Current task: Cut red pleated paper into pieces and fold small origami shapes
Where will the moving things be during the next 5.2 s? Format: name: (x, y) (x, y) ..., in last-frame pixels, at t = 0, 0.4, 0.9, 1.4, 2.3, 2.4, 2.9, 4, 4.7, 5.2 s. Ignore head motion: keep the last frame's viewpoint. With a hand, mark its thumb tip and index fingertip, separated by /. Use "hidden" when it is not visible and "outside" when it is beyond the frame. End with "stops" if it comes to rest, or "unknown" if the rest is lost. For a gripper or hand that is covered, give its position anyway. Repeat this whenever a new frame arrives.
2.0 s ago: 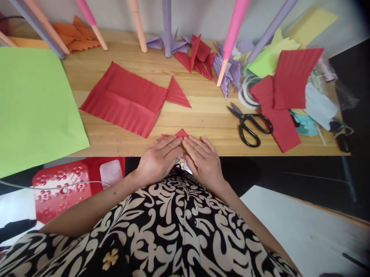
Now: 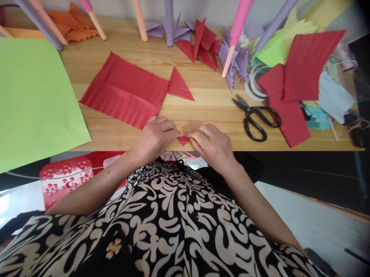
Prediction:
red folded paper triangle: (183, 140) (185, 140) (183, 142) (184, 140) (194, 141) (199, 143) (236, 147) (190, 144) (227, 106) (216, 52)
left hand: (179, 133)/(182, 136) (177, 141)/(180, 141) (175, 142)/(179, 141) (169, 143)/(173, 142) (197, 139)/(193, 136) (203, 138)/(199, 141) (234, 135)/(219, 137) (195, 148)/(186, 148) (178, 121)/(177, 127) (183, 129)/(183, 137)
right hand: (190, 136)/(188, 139) (202, 143)/(193, 140) (190, 146)/(182, 137) (217, 142)/(206, 135) (201, 139)/(199, 139) (204, 141)/(200, 139) (247, 144)/(239, 146) (195, 154)/(188, 152) (222, 119)/(216, 123) (220, 61)/(215, 51)

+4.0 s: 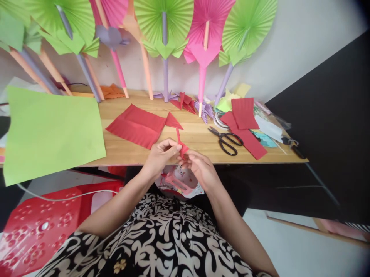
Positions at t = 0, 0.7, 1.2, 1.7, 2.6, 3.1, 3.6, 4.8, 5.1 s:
red folded paper triangle: (183, 148) (203, 129) (193, 105) hidden hidden hidden hidden hidden hidden
red folded paper triangle: (173, 122) (173, 122) (173, 122) (174, 127) (181, 153) (182, 156) stops
left hand: (186, 146)/(180, 151) (174, 137)/(173, 142) (177, 144)/(178, 150) (176, 143)/(176, 149) (183, 169)/(181, 162) (175, 162)/(177, 164) (176, 163)/(177, 163) (173, 160)/(170, 161) (170, 159)/(168, 161)
right hand: (186, 155)/(182, 157) (201, 136)/(199, 141) (196, 108)/(193, 104) (182, 134)/(179, 131) (191, 155)/(184, 152) (188, 163)/(186, 161) (186, 163)/(184, 164) (186, 160)/(187, 162) (189, 160)/(190, 162)

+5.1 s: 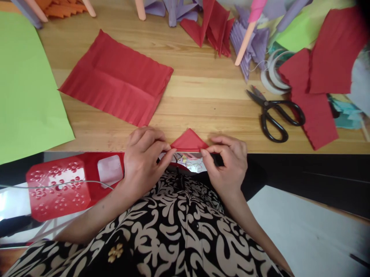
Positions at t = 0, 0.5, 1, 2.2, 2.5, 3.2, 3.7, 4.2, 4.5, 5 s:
red folded paper triangle: (189, 142) (190, 142) (192, 144) (190, 147) (182, 144) (166, 139) (164, 138) (165, 139) (165, 139) (173, 142)
left hand: (174, 148)/(170, 151) (174, 146)/(168, 151) (169, 145)/(162, 151) (167, 166)/(184, 160) (164, 162)/(177, 157) (156, 154)/(165, 148) (154, 154)/(163, 149) (153, 157)/(163, 151) (150, 155)/(158, 150) (149, 155)/(156, 151)
right hand: (204, 148)/(206, 152) (207, 147)/(209, 153) (214, 147)/(216, 151) (209, 158)/(203, 153) (184, 151)/(184, 148) (166, 148)/(169, 150) (168, 146)/(171, 151) (168, 146)/(171, 151) (168, 146)/(171, 151) (205, 145)/(205, 143)

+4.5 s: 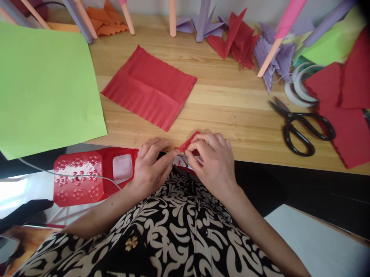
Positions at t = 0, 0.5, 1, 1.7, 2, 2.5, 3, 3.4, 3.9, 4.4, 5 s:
red folded paper triangle: (189, 142) (197, 144) (198, 144) (194, 145) (194, 145) (194, 145) (195, 144) (196, 146) (196, 146) (215, 145) (206, 137)
left hand: (169, 156)/(178, 152) (168, 156)/(177, 152) (189, 153)/(191, 151) (177, 152)/(176, 154) (179, 149)/(174, 153) (176, 147)/(170, 153) (190, 171)/(196, 169) (192, 169)/(199, 169) (185, 157)/(191, 152) (208, 139)/(199, 144) (203, 125)/(199, 129)
right hand: (187, 148)/(190, 154) (225, 152)/(224, 149) (204, 154)/(202, 152) (212, 156)/(214, 158) (211, 153)/(215, 158) (210, 152)/(215, 159) (210, 151)/(214, 157) (231, 157)/(231, 159) (211, 158)/(208, 157) (237, 144)/(232, 150) (217, 130)/(213, 132)

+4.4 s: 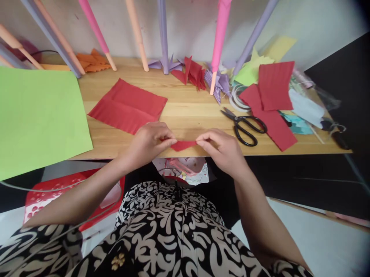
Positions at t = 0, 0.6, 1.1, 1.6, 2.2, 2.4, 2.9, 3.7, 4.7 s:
left hand: (177, 140)/(171, 145) (175, 131)/(174, 136) (174, 131)/(176, 137) (175, 138)/(175, 140) (161, 138)/(164, 139) (161, 138)/(164, 139) (172, 135)/(173, 132) (176, 145)/(173, 150) (171, 142)/(167, 148)
right hand: (198, 142)/(197, 147) (186, 134)/(185, 137) (191, 135)/(184, 137) (190, 145)/(181, 138) (209, 139)/(199, 135) (193, 135)/(190, 135) (188, 136)/(188, 140) (191, 146)/(189, 148) (190, 143)/(193, 148)

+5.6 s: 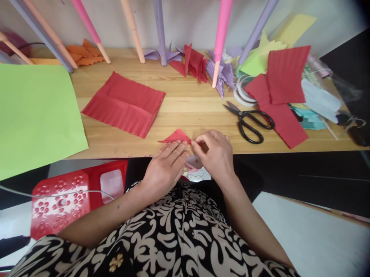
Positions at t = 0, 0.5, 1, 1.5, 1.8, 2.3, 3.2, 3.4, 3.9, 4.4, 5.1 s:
red folded paper triangle: (178, 137) (178, 137) (177, 146) (180, 164) (179, 143) (178, 140) (179, 140) (178, 139) (177, 140) (179, 139) (178, 136)
left hand: (183, 163)/(190, 153) (181, 163)/(188, 154) (166, 159)/(172, 153) (175, 155)/(169, 159) (174, 136)/(168, 140) (171, 132)/(174, 135) (168, 138)/(169, 142) (168, 138)/(170, 141) (157, 135)/(162, 139) (177, 132)/(173, 137) (176, 140)/(174, 143)
right hand: (195, 141)/(197, 145) (190, 155)/(182, 144) (182, 156)/(182, 152) (186, 155)/(186, 159) (184, 137)/(184, 141) (186, 134)/(184, 136) (212, 139)/(202, 137) (204, 134)/(195, 132) (184, 134)/(186, 139) (186, 133)/(184, 137) (182, 142)/(183, 145)

